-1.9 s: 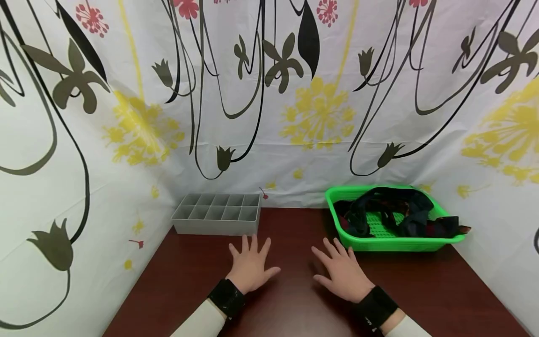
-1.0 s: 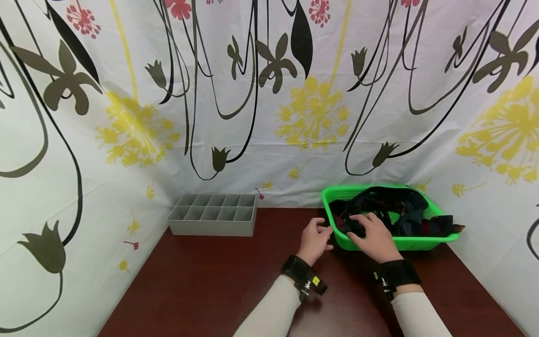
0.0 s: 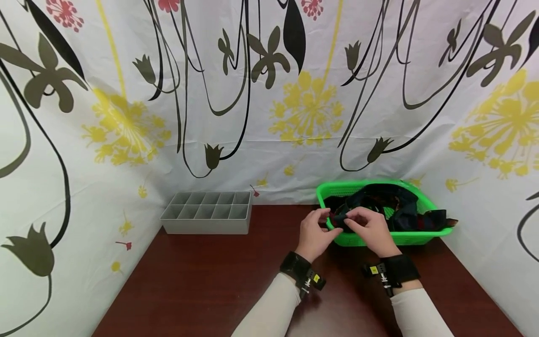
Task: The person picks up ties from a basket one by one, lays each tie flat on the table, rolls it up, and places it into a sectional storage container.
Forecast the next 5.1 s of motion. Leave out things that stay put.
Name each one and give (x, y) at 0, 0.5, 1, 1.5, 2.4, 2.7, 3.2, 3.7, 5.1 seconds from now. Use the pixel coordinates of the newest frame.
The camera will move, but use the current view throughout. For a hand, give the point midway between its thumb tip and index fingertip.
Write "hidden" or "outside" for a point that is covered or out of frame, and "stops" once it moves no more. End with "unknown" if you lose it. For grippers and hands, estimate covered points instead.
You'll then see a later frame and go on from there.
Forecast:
dark blue tie: (376, 191) (375, 193) (347, 216) (326, 211) (321, 208) (327, 208) (287, 239) (277, 254) (263, 271)
left hand: (339, 220) (341, 222) (325, 204) (262, 189) (230, 194) (217, 194) (184, 229) (166, 246) (141, 248)
right hand: (349, 220) (345, 224) (347, 224) (361, 220) (390, 207) (407, 202) (365, 232) (351, 255) (361, 280)

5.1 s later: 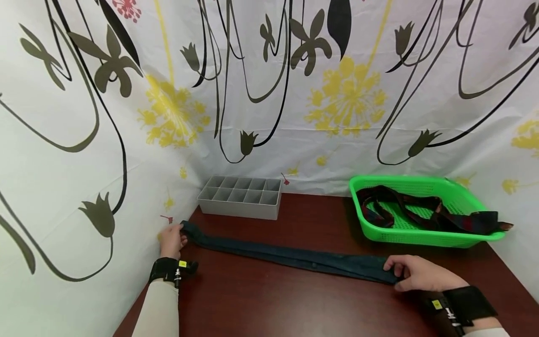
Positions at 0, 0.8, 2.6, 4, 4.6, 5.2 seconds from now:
dark blue tie: (293, 257) (298, 257) (320, 259) (344, 260) stops
left hand: (182, 225) (192, 226) (205, 235) (227, 240) stops
right hand: (394, 278) (409, 262) unknown

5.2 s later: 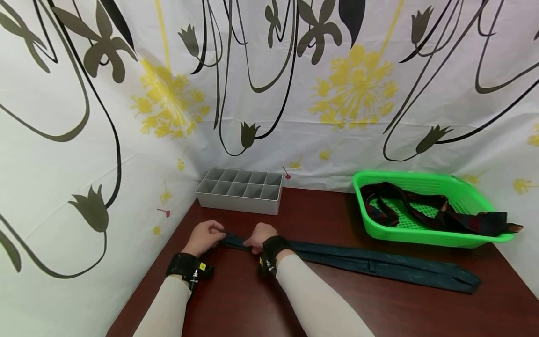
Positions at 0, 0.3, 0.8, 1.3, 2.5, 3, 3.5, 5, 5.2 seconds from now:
dark blue tie: (347, 258) (347, 258) (350, 259) (351, 260) (357, 260) (358, 260) (359, 260) (348, 266) (348, 266)
left hand: (225, 234) (230, 227) (236, 230) (226, 235) (244, 240) (246, 241) (246, 241) (242, 234) (250, 239)
right hand: (249, 248) (250, 248) (250, 247) (253, 246) (257, 246) (261, 244) (264, 248) stops

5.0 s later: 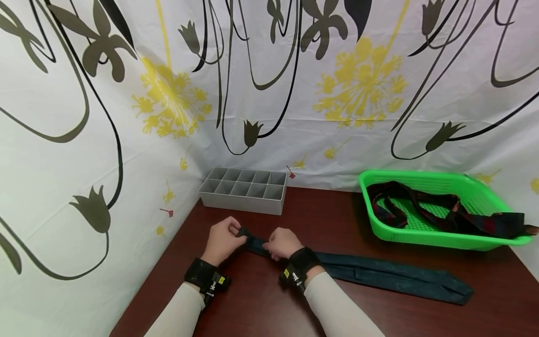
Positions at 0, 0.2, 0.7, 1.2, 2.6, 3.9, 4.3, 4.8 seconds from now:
dark blue tie: (354, 269) (354, 268) (357, 269) (357, 269) (360, 269) (382, 273) stops
left hand: (245, 235) (253, 240) (257, 244) (259, 240) (274, 241) (297, 242) (299, 249) (295, 251)
right hand: (269, 252) (270, 251) (272, 252) (275, 251) (282, 236) (308, 248) (305, 252) (302, 250)

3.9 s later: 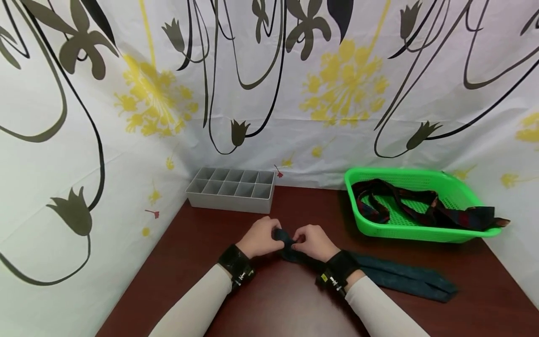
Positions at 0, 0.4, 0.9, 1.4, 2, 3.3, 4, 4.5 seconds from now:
dark blue tie: (366, 268) (367, 267) (367, 268) (366, 266) (365, 263) (370, 260) (292, 237) (291, 237)
left hand: (285, 240) (287, 247) (283, 249) (287, 247) (291, 250) (290, 247) stops

